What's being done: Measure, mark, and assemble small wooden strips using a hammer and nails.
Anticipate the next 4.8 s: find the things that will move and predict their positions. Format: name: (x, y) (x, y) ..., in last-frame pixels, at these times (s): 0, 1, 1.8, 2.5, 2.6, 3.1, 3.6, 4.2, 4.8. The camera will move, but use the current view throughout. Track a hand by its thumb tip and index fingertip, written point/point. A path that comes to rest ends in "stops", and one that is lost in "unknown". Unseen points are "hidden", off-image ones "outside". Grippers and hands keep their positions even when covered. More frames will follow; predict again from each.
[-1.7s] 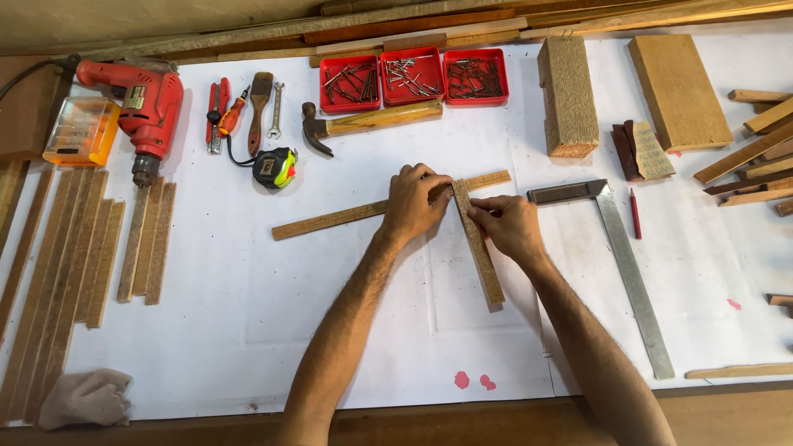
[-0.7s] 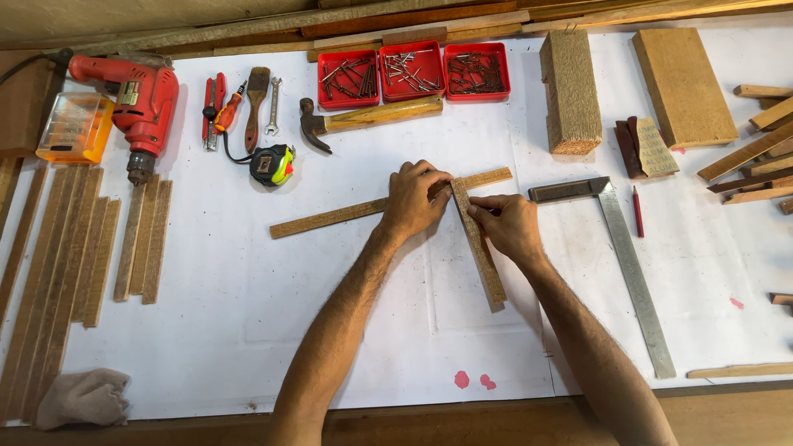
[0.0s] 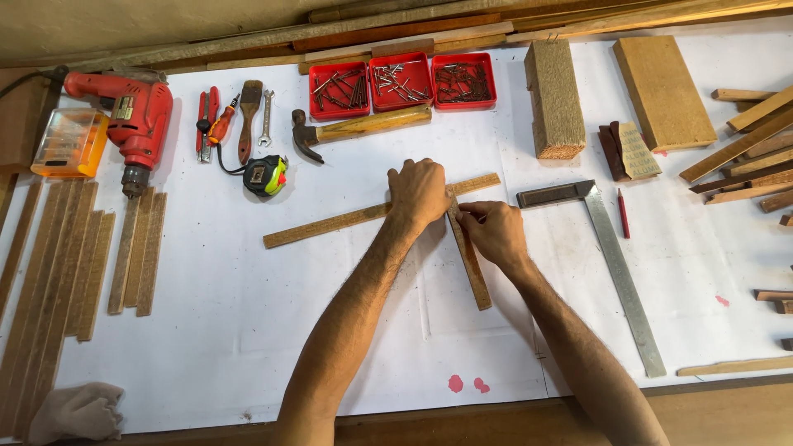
long wooden strip: (380, 211) (389, 216) (389, 216) (390, 214) (387, 216) (386, 222) (387, 219) (379, 228) (375, 218)
thick wooden block: (555, 99) (555, 99) (580, 95) (543, 178) (533, 187) (528, 197) (522, 189) stops
left hand: (443, 193)/(440, 188) (552, 141)/(546, 116) (562, 134)/(562, 92) (466, 203)/(449, 189) (463, 209)/(445, 193) (456, 218)/(440, 200) (467, 209)/(456, 196) (450, 223)/(448, 192) (442, 216)/(449, 204)
right hand: (462, 213)/(462, 207) (555, 120)/(599, 86) (567, 110)/(594, 110) (532, 199)/(563, 170) (521, 213)/(551, 182) (516, 216)/(542, 189) (508, 208)/(536, 181) (512, 207)/(541, 175) (510, 203)/(539, 175)

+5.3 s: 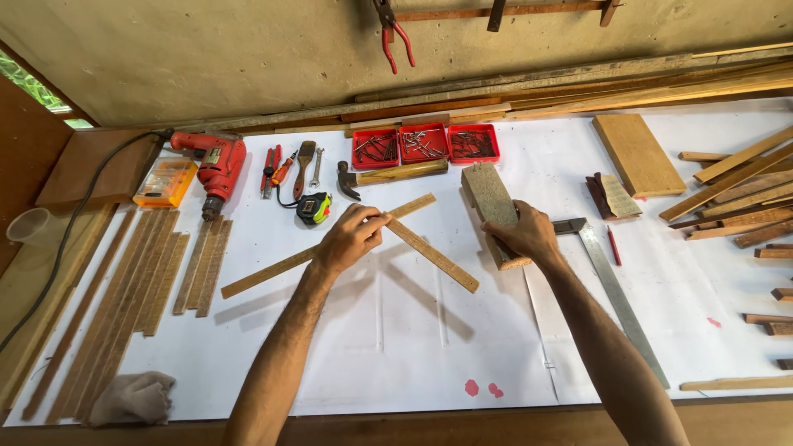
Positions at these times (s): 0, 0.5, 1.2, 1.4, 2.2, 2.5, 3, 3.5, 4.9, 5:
long wooden strip: (320, 250) (353, 234) (375, 224) (372, 227) (374, 212) (382, 189) (382, 209) (383, 211) (416, 209) (416, 209)
short wooden strip: (430, 253) (463, 240) (470, 203) (466, 203) (465, 199) (465, 198) (472, 212) (473, 216) stops
thick wooden block: (494, 214) (461, 221) stops
left hand: (383, 229)/(392, 218) (413, 214)/(421, 201) (436, 191)/(434, 175) (437, 186)/(433, 173) (442, 173)/(436, 153) (443, 171)/(441, 149) (449, 186)/(450, 168) (450, 188)/(454, 174) (466, 141)/(468, 137) (469, 140)/(470, 137)
right hand: (486, 226)/(510, 208) (468, 217)/(486, 205) (474, 213)/(479, 197) (470, 214)/(474, 199) (465, 212)/(471, 198) (463, 210)/(472, 196) (471, 227)/(480, 210) (471, 229)/(479, 212) (487, 141)/(482, 136) (483, 138)/(478, 133)

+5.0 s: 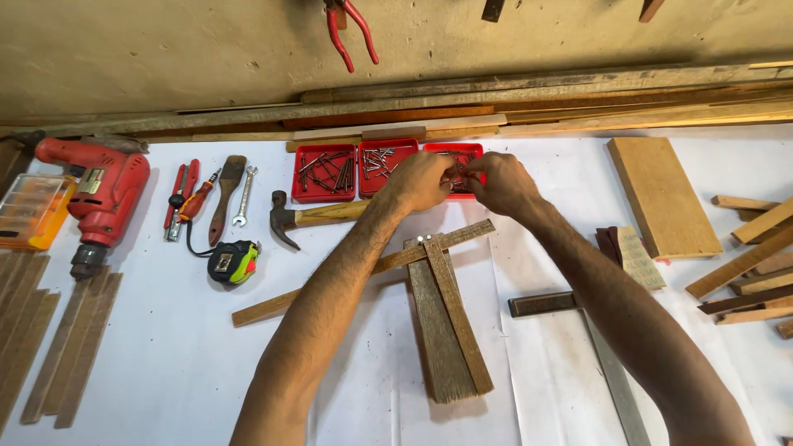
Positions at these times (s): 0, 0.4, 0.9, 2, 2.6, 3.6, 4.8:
claw hammer with wooden handle: (339, 213) (339, 213) (339, 213) (339, 213) (339, 213) (339, 213) (323, 198)
small nail: hidden hidden hidden hidden (519, 185) (395, 324) hidden
left hand: (451, 184)/(451, 178) (438, 184)/(434, 182) (441, 190)/(434, 182) (461, 177)/(459, 168) (514, 200)/(516, 187) (395, 342)/(390, 327) (226, 214)/(225, 209)
right hand: (470, 180)/(463, 171) (455, 181)/(453, 179) (454, 180)/(459, 185) (469, 165)/(468, 167) (528, 185)/(520, 193) (468, 335)/(468, 321) (271, 211)/(272, 197)

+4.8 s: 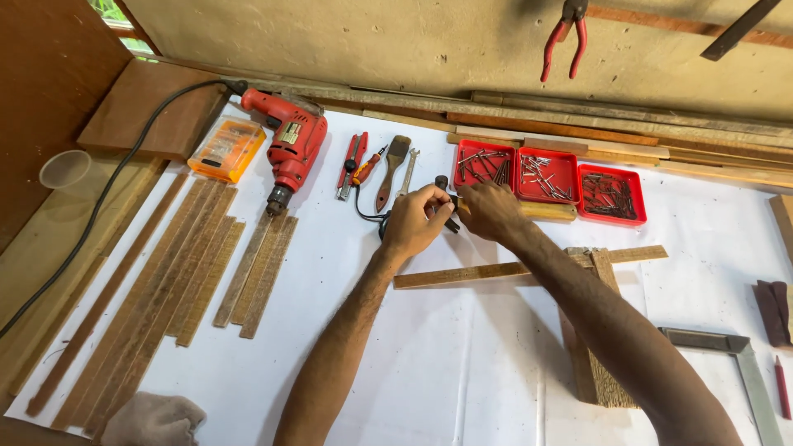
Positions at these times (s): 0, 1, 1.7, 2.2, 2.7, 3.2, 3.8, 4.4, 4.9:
short wooden strip: (616, 304) (616, 304) (638, 342) (641, 347) (646, 347) (644, 347) (641, 346) (649, 348) (646, 351)
claw hammer with wooden handle: (508, 208) (683, 262) (683, 332) (682, 331) (711, 334) (711, 341) (705, 339) (692, 361) (679, 368)
left hand: (451, 207)/(447, 202) (641, 279)/(636, 270) (640, 275)/(634, 267) (645, 279)/(639, 271) (646, 280)/(638, 274) (638, 277)/(633, 276) (637, 278)/(630, 275) (646, 284)/(626, 268) (642, 287)/(626, 274)
right hand: (463, 211)/(463, 198) (657, 248)/(673, 246) (644, 312)/(677, 297) (645, 313)/(679, 296) (710, 302)/(703, 290) (716, 304)/(707, 301) (711, 302)/(701, 297) (673, 340)/(701, 326) (663, 347)/(690, 331)

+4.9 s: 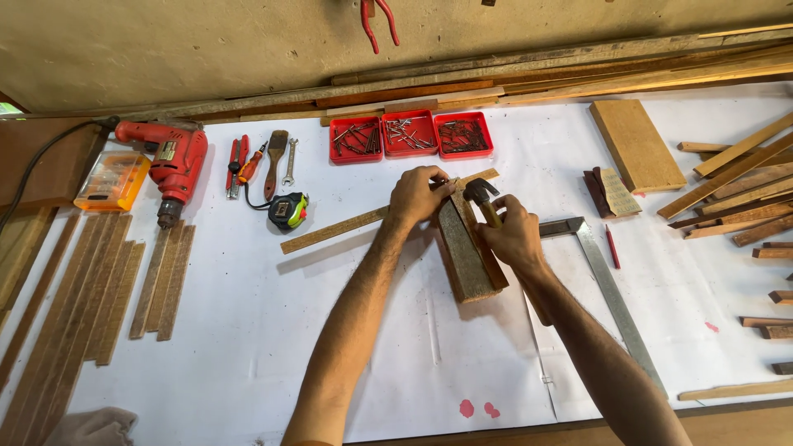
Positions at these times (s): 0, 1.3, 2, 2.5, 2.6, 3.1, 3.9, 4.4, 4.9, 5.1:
long wooden strip: (383, 213) (376, 205) (393, 202) stops
claw hammer with wooden handle: (509, 245) (505, 246) (507, 246) (507, 246) (508, 241) (507, 219) (506, 217) (506, 219) (508, 215) (506, 212)
left hand: (455, 188)/(446, 183) (442, 195)/(445, 180) (466, 210)/(454, 194) stops
right hand: (476, 227)/(494, 210) (477, 226)/(493, 209) (478, 225)/(492, 209) (478, 226)/(492, 207) (479, 221)/(490, 206) (484, 185)/(484, 178) (478, 186)/(480, 188) (476, 186)/(477, 186) (478, 183)/(479, 186) (479, 179)/(480, 179)

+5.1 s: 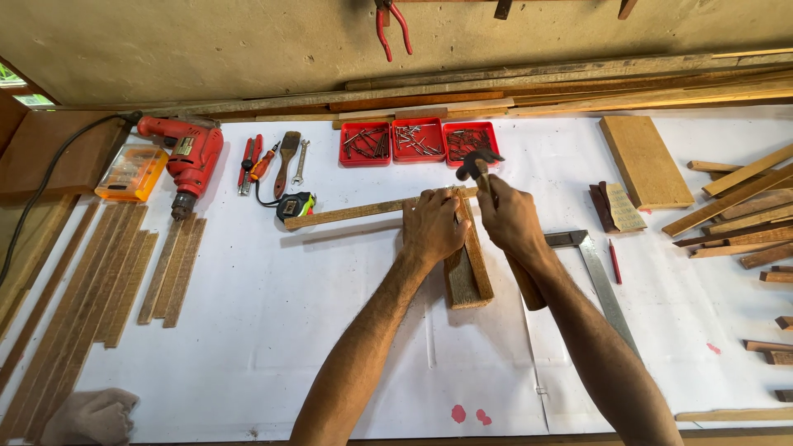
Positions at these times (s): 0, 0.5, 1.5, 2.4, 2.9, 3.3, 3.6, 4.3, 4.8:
long wooden strip: (394, 206) (392, 206) (411, 205) (401, 205) stops
claw hammer with wooden handle: (506, 225) (526, 232) (519, 222) (515, 226) (535, 242) (517, 224) (513, 225) (509, 233) (507, 233)
left hand: (466, 226)/(453, 202) (466, 221)/(455, 197) (444, 210)/(442, 197) (461, 213)/(461, 200) (473, 220)/(463, 199) stops
right hand: (480, 191)/(482, 191) (495, 201)/(507, 193) (506, 187)/(509, 192) (503, 191)/(506, 196) (517, 207)/(518, 205) (490, 189)/(495, 192) (488, 187)/(492, 190) (483, 196)/(488, 204) (481, 196)/(486, 199)

